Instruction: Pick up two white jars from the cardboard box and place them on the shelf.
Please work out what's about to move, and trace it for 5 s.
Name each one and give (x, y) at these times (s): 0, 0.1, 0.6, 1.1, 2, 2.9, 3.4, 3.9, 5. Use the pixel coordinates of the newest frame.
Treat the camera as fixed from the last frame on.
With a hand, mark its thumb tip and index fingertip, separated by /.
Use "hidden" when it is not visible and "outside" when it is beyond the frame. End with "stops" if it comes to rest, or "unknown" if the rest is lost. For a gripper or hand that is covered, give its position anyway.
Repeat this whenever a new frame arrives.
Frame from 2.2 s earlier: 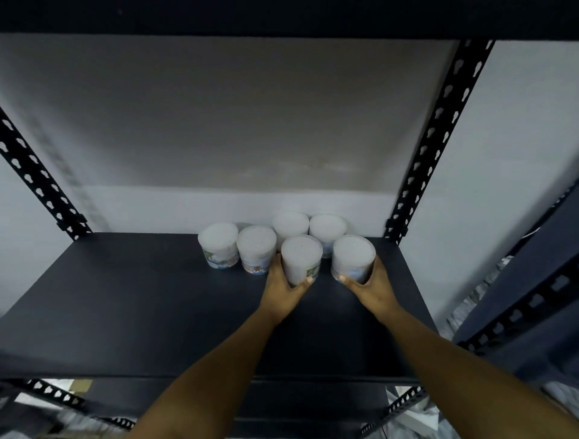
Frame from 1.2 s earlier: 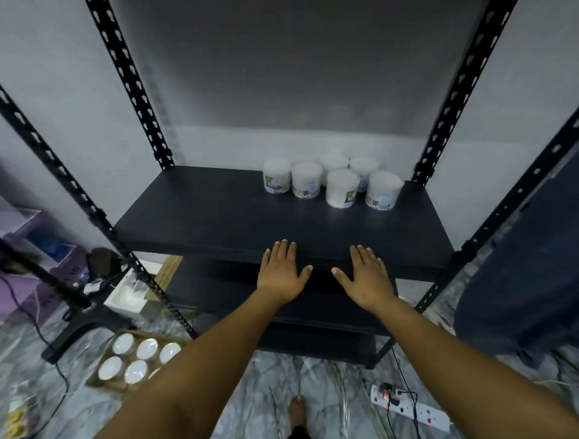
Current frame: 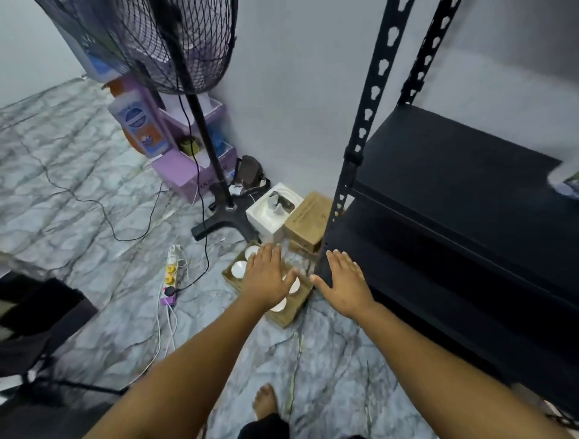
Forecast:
white jar with green label: (279, 304) (279, 304) (279, 304) (279, 304) (275, 293) (270, 296) (267, 292) (266, 290) (257, 279)
left hand: (294, 266)/(276, 241) (283, 265)/(266, 243) (274, 280)/(263, 265) (285, 303)/(274, 285) (281, 301)/(268, 281) (275, 297)/(263, 285) (273, 297)/(258, 280) (273, 297)/(260, 279) (267, 292)/(250, 269)
right hand: (312, 273)/(330, 248) (299, 270)/(315, 247) (282, 278)/(288, 261) (284, 290)/(287, 272) (285, 294)/(292, 272) (283, 295)/(292, 275) (283, 298)/(289, 276) (283, 297)/(289, 275) (280, 292)/(291, 263)

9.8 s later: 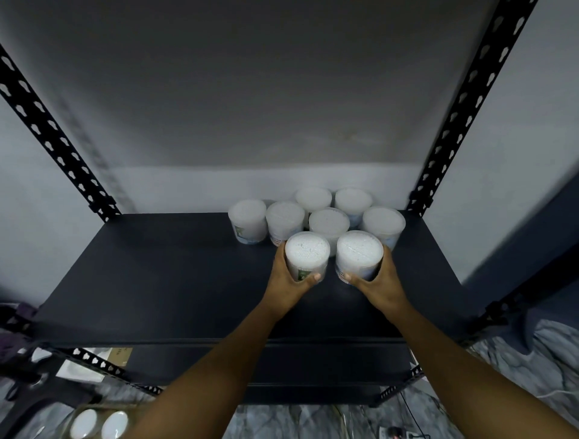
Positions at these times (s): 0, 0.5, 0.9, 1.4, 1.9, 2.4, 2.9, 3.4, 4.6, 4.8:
left hand: (321, 276)/(294, 241) (318, 306)/(293, 274) (324, 343)/(300, 305) (244, 429)/(214, 378) outside outside outside outside outside outside
right hand: (343, 277)/(367, 241) (345, 307)/(373, 277) (353, 348)/(375, 308) (279, 429)/(306, 361) outside/(117, 405) outside/(12, 432) outside/(49, 428) outside/(98, 418) outside/(121, 414) outside/(115, 422)

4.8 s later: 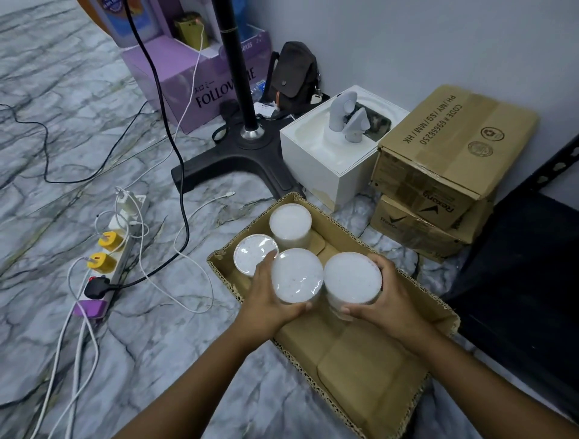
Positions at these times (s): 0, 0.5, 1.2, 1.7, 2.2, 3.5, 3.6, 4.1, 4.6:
white jar with green label: (297, 276) (296, 270) (288, 248) (244, 139) hidden hidden hidden hidden hidden
white jar with blue label: (352, 281) (362, 267) (369, 244) (443, 128) hidden hidden hidden hidden hidden
left hand: (313, 303)/(277, 245) (318, 305)/(280, 244) (315, 283)/(273, 223) (301, 199)/(195, 95) unknown
right hand: (340, 311)/(364, 255) (347, 301)/(368, 241) (349, 280)/(383, 212) (401, 189)/(453, 71) unknown

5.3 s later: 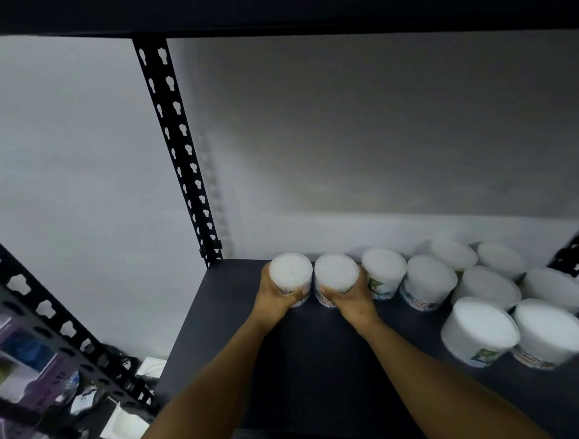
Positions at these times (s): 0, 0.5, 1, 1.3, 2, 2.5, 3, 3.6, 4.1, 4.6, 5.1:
white jar with green label: (290, 276) (291, 268) (291, 263) (291, 262) (292, 263) (292, 263) (292, 263) (292, 263) hidden hidden hidden
white jar with blue label: (337, 277) (335, 268) (333, 263) (333, 263) (332, 269) (332, 269) (332, 269) hidden hidden hidden hidden
left hand: (309, 292)/(279, 262) (303, 285)/(278, 255) (306, 280)/(280, 250) (307, 283)/(280, 253) (295, 339)/(273, 304) outside/(222, 418) outside outside outside outside outside
right hand: (319, 291)/(345, 264) (319, 280)/(342, 257) (316, 275)/(340, 251) (319, 279)/(343, 254) (324, 340)/(343, 303) outside/(326, 407) outside outside outside outside outside

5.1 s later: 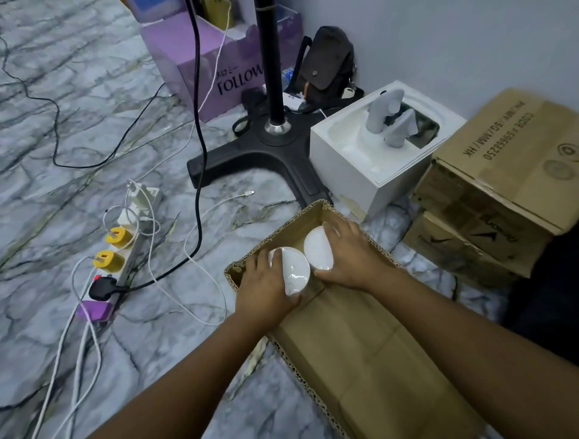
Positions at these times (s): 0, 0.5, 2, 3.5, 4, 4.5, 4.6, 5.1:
white jar with clear lid: (318, 248) (343, 276) (376, 257) hidden hidden hidden hidden hidden
left hand: (305, 288)/(279, 244) (307, 301)/(290, 238) (312, 306)/(281, 225) unknown
right hand: (312, 270)/(324, 219) (331, 304)/(351, 245) (357, 302)/(389, 225) unknown

